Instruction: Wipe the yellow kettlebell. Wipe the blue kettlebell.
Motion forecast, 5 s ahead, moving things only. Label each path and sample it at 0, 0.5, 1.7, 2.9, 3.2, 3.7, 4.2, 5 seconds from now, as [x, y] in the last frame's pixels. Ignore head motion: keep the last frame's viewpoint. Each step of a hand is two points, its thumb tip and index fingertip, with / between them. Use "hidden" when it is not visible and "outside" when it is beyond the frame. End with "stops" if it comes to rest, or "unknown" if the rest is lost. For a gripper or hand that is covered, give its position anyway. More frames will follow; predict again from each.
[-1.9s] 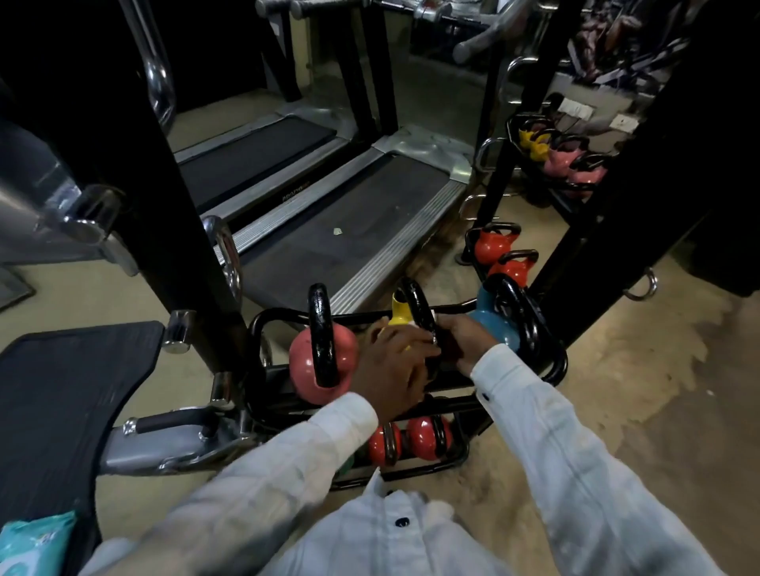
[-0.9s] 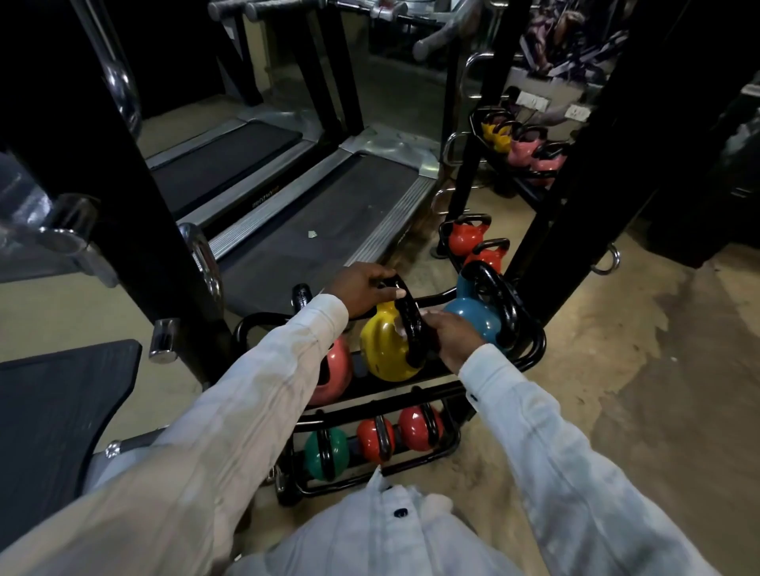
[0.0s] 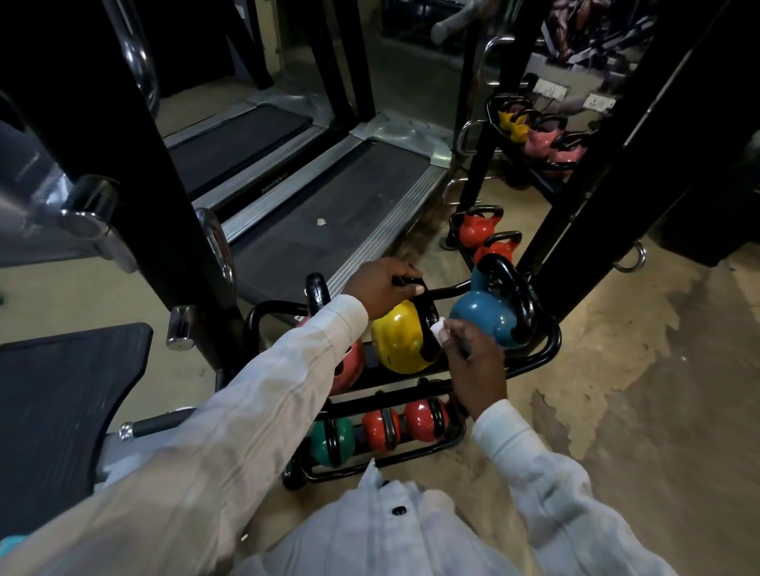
white wet wipe: [439, 330] [435, 300] [415, 329] [444, 346] [441, 309] [452, 324] [543, 296] [528, 325]
left hand: [419, 290]/[419, 275] [421, 292]/[420, 276] [421, 300]/[418, 275] [425, 300]/[419, 276] [424, 300]/[419, 276] [427, 281]/[418, 282] [505, 280]/[509, 271] [531, 275]/[517, 263]
right hand: [443, 332]/[438, 329] [434, 296]/[423, 302] [435, 320]/[428, 322] [441, 347]/[436, 338] [439, 319]/[425, 314] [451, 332]/[454, 318] [541, 297]/[535, 289] [524, 333]/[523, 331]

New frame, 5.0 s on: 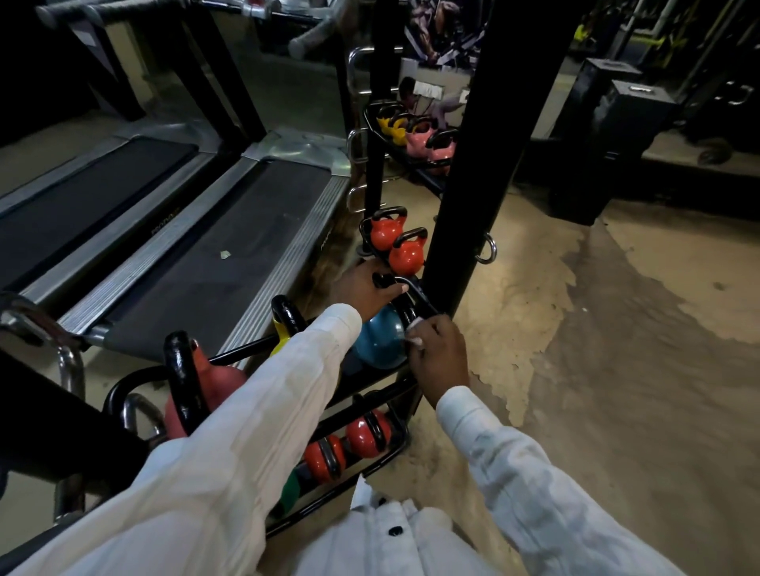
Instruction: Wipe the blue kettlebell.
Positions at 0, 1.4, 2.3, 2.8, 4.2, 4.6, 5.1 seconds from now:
white wet wipe: [414, 333] [413, 322] [400, 288] [382, 268] [370, 265] [365, 268] [373, 270]
left hand: [404, 284]/[392, 273] [388, 268]/[383, 270] [382, 288]/[382, 270] [409, 340]/[407, 313] [410, 324]/[405, 302] stops
right hand: [412, 341]/[411, 339] [410, 334]/[415, 328] [393, 287]/[406, 296] [374, 266]/[394, 265] [376, 267]/[375, 270] [369, 269]/[369, 264] [371, 271]/[373, 269]

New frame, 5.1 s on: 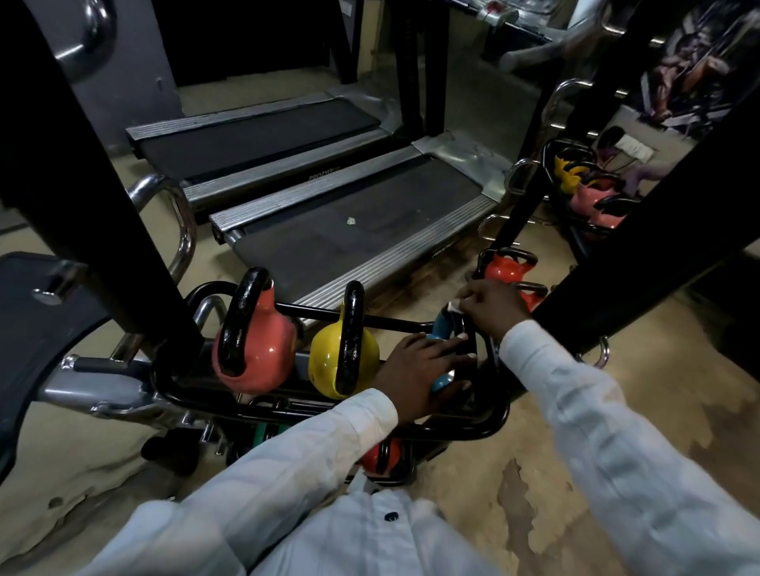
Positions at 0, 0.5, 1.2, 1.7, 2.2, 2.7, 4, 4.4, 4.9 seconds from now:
white wet wipe: [455, 305] [471, 317] [454, 317] [447, 337] [458, 339] hidden [464, 361] [463, 387] [470, 396]
left hand: [464, 382]/[471, 356] [453, 393]/[467, 361] [450, 410]/[466, 369] [453, 395]/[468, 369] [441, 408]/[460, 382] [467, 316]/[471, 307] [472, 325]/[472, 317] [469, 336]/[473, 320] [469, 338]/[472, 322]
right hand: [452, 306]/[456, 304] [469, 315]/[472, 320] [447, 316]/[450, 312] [466, 336]/[449, 341] [444, 346]/[450, 342] [468, 344]/[457, 344] [452, 359]/[455, 359] [465, 393]/[467, 391] [467, 404]/[465, 400]

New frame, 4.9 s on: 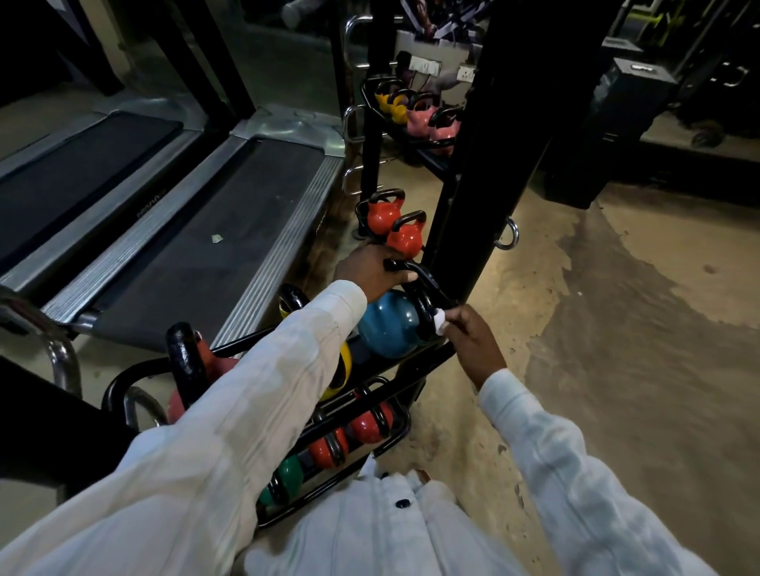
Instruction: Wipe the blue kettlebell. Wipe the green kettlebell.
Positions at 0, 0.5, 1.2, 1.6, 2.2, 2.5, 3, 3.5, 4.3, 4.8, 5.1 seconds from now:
white wet wipe: [439, 321] [422, 326] [438, 307] [432, 291] [438, 393] [408, 489] [310, 560] [285, 494] [277, 506] [277, 510] [286, 506]
left hand: [415, 275]/[408, 262] [416, 277]/[408, 261] [416, 276]/[408, 260] [415, 275]/[408, 260] [423, 392]/[424, 384] [391, 482]/[389, 467] [303, 560]/[296, 541] [252, 494]/[258, 483] [267, 471]/[266, 459] stops
right hand: [440, 328]/[438, 326] [421, 332]/[424, 334] [431, 308]/[428, 289] [427, 295]/[425, 293] [449, 389]/[441, 372] [420, 488]/[408, 476] outside/[306, 556] [294, 493]/[283, 489] [275, 507]/[277, 506] [284, 510]/[280, 510] [290, 510]/[285, 504]

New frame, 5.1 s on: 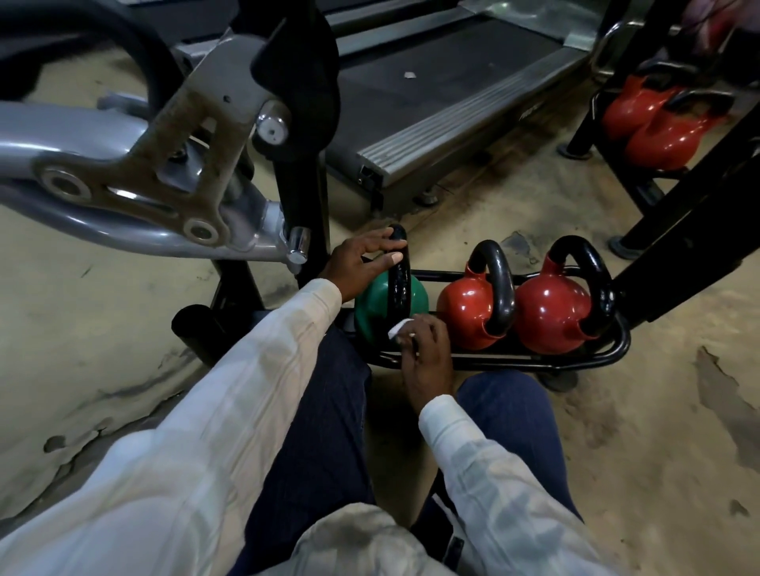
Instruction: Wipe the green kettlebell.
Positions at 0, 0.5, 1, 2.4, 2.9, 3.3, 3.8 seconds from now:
white wet wipe: [400, 329] [409, 324] [389, 285] [397, 247] [404, 240] [384, 250] [387, 221]
left hand: [400, 257]/[406, 240] [399, 257]/[404, 242] [399, 259]/[402, 244] [398, 298]/[400, 277] [401, 305]/[405, 283] [395, 314]/[406, 291] [405, 291]/[407, 273]
right hand: [403, 337]/[399, 327] [405, 327]/[406, 303] [392, 291]/[396, 282] [404, 250]/[397, 247] [409, 238]/[404, 234] [389, 254]/[389, 243] [384, 221]/[398, 231]

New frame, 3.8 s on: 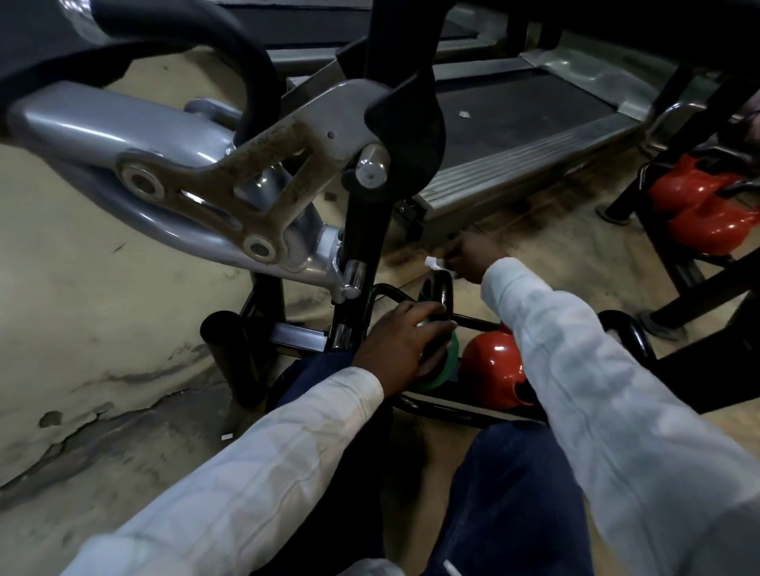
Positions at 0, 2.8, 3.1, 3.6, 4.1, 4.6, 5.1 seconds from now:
white wet wipe: [436, 264] hidden hidden [456, 278] [455, 278] [455, 278] [433, 271]
left hand: [446, 343]/[450, 323] [440, 358]/[449, 333] [438, 361]/[447, 331] [438, 360]/[447, 330] [440, 359]/[448, 336] [435, 363]/[445, 336] [425, 368]/[440, 345]
right hand: [433, 263]/[445, 275] [417, 278]/[423, 263] [452, 279]/[453, 281] [456, 285]/[453, 284] [409, 272]/[412, 260] [454, 289]/[444, 284] [431, 274]/[432, 273]

